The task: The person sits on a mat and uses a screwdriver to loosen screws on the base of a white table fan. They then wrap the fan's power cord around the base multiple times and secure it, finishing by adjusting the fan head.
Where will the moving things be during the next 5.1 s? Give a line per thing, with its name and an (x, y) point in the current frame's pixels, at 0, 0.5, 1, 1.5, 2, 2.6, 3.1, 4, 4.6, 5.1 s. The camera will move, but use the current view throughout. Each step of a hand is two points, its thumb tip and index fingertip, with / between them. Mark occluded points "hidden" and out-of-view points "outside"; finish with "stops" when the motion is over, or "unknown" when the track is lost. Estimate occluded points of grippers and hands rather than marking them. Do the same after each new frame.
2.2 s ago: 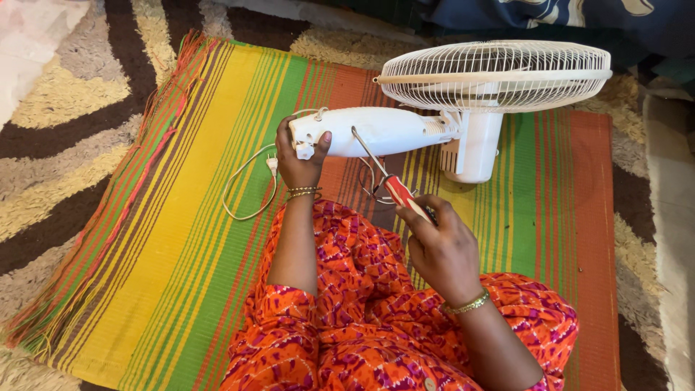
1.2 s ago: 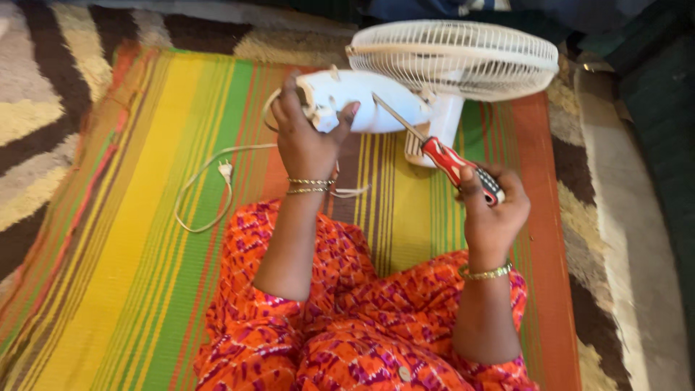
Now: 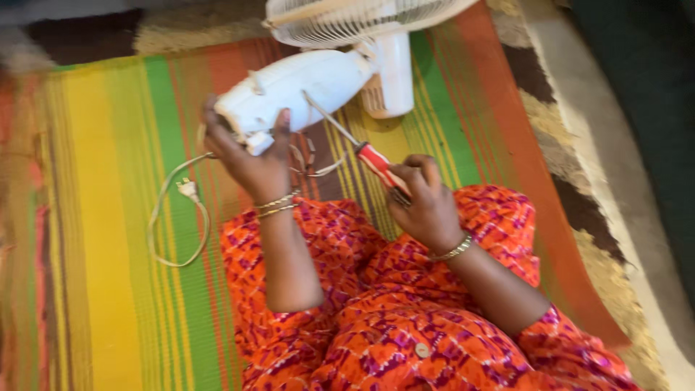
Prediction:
white table fan: (367, 52) (354, 56) (356, 52) (355, 56) (353, 58) (351, 58) (350, 62) (357, 60) (365, 62) (368, 63)
red-handled screwdriver: (364, 151) (361, 152) (350, 151) (342, 159) (329, 164) (326, 168) (325, 172) (477, 104) (484, 98) (555, 170)
left hand: (290, 114)/(210, 98) (287, 119)/(220, 97) (259, 112)/(208, 95) (251, 123)/(206, 106) (241, 119)/(198, 109) (238, 118)/(194, 116) (238, 117)/(194, 110) (202, 122)/(168, 120) (208, 120)/(172, 120) (216, 111)/(179, 111)
right hand: (389, 192)/(393, 165) (388, 174)/(394, 157) (367, 190)/(355, 157) (360, 196)/(352, 155) (337, 212)/(347, 159) (342, 216)/(347, 193) (352, 209)/(329, 206) (459, 117)/(476, 116) (475, 115)/(497, 118) (587, 182)/(582, 186)

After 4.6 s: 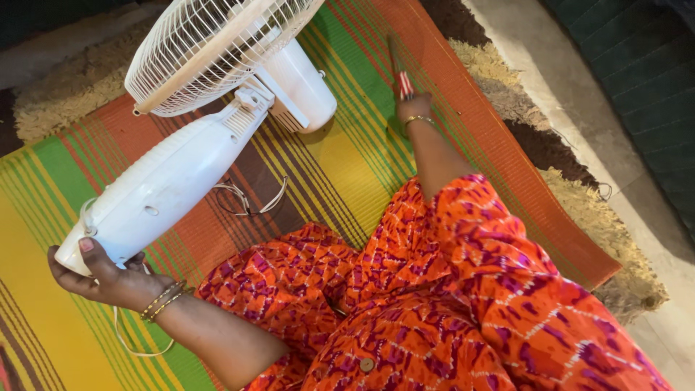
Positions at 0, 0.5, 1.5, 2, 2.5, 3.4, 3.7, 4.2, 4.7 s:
white table fan: (250, 100) (254, 101) (256, 101) (224, 115) (212, 123) (231, 131) (242, 138) (244, 131) (208, 145)
red-handled screwdriver: (402, 78) (492, 136) (497, 141) (317, 145) (249, 198) (332, 211) (333, 210) (323, 181) (328, 157)
left hand: (84, 242)/(50, 251) (91, 227)/(56, 236) (99, 227)/(71, 236) (93, 230)/(60, 240) (81, 234)/(60, 242) (96, 242)/(70, 251) (98, 246)/(76, 253) (113, 252)/(96, 258) (236, 225)/(210, 218)
right hand: (399, 99)/(422, 94) (526, 141)/(522, 145) (528, 151)/(523, 158) (374, 147)/(370, 137) (296, 206)/(293, 185) (352, 194)/(349, 186) (348, 196)/(351, 186) (340, 174)/(346, 163) (350, 168)/(354, 149)

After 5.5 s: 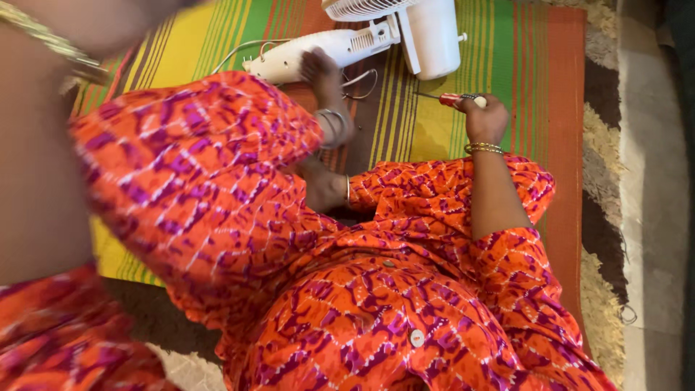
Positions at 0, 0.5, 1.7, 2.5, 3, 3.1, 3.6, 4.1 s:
red-handled screwdriver: (446, 99) (391, 120) (394, 105) (405, 105) (520, 93) (527, 94) (539, 100) (525, 88)
left hand: (230, 23)/(225, 14) (200, 26)/(195, 19) unknown
right hand: (461, 102)/(470, 101) (404, 128)/(415, 113) (404, 112)/(416, 101) (423, 107)/(431, 98) (558, 107)/(557, 111) (560, 109)/(557, 114) (552, 115)/(564, 113) (524, 109)/(514, 99)

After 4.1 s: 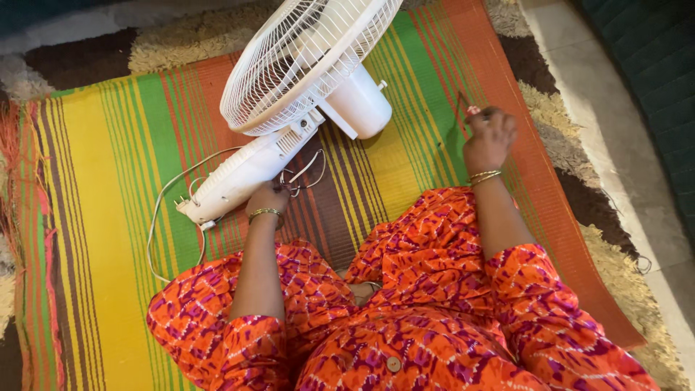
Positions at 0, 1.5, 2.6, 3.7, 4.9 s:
white table fan: (307, 121) (296, 124) (280, 129) (266, 133) (262, 126)
red-handled screwdriver: (472, 111) (380, 149) (291, 140) (275, 140) (280, 132)
left hand: (290, 186)/(278, 190) (266, 178)/(254, 163) (260, 179)/(221, 174) (290, 161)/(276, 148) (291, 146)/(276, 125)
right hand: (480, 132)/(466, 126) (425, 142)/(428, 142) (314, 151)/(312, 130) (265, 133)/(296, 115) (268, 137)/(302, 125)

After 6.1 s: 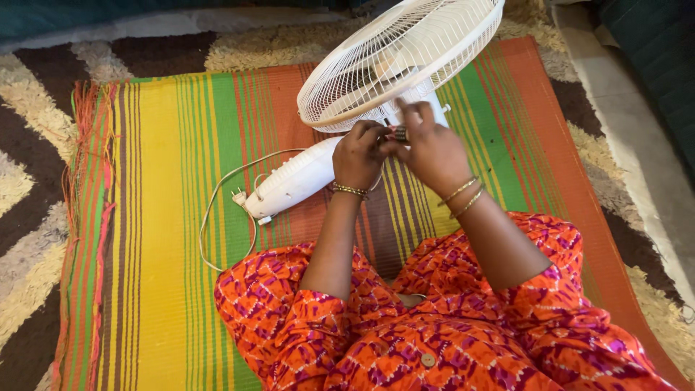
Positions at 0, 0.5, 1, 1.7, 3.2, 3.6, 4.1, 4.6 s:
red-handled screwdriver: (395, 134) (391, 129) (376, 130) (382, 134) (482, 148) (418, 177) (403, 178) (377, 194)
left hand: (393, 141)/(386, 129) (391, 147)/(385, 132) (384, 147)/(378, 137) (387, 152)/(375, 131) (280, 170)/(251, 187) (339, 177)/(322, 137) stops
right hand: (389, 140)/(407, 118) (385, 128)/(415, 121) (367, 138)/(397, 127) (376, 133)/(414, 139) (528, 149)/(511, 156) (448, 174)/(449, 173) (416, 195)/(428, 179) (393, 218)/(379, 203)

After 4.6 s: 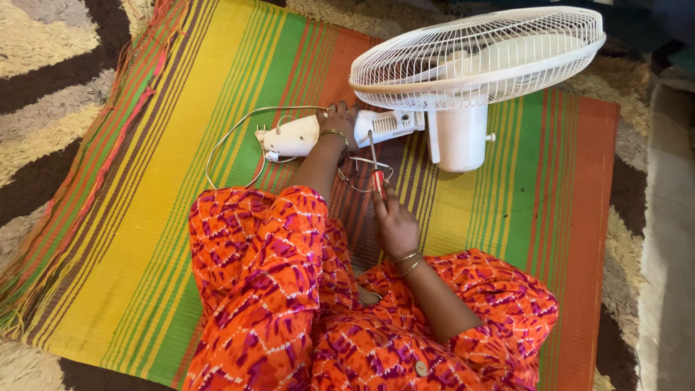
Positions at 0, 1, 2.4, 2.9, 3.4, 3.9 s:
red-handled screwdriver: (378, 177) (376, 179) (490, 189) (487, 181) (479, 170) (479, 170)
white power cord with plug: (249, 115) (249, 115) (253, 124) (260, 130) stops
left hand: (355, 153)/(354, 109) (358, 147)/(354, 106) (385, 190)/(375, 174) (382, 206)/(384, 191) (333, 137)/(315, 126) (277, 139)/(274, 148)
right hand: (386, 209)/(379, 188) (367, 202)/(378, 185) (456, 189)/(467, 192) (452, 185)/(480, 183) (379, 220)/(388, 201) (379, 219)/(385, 203)

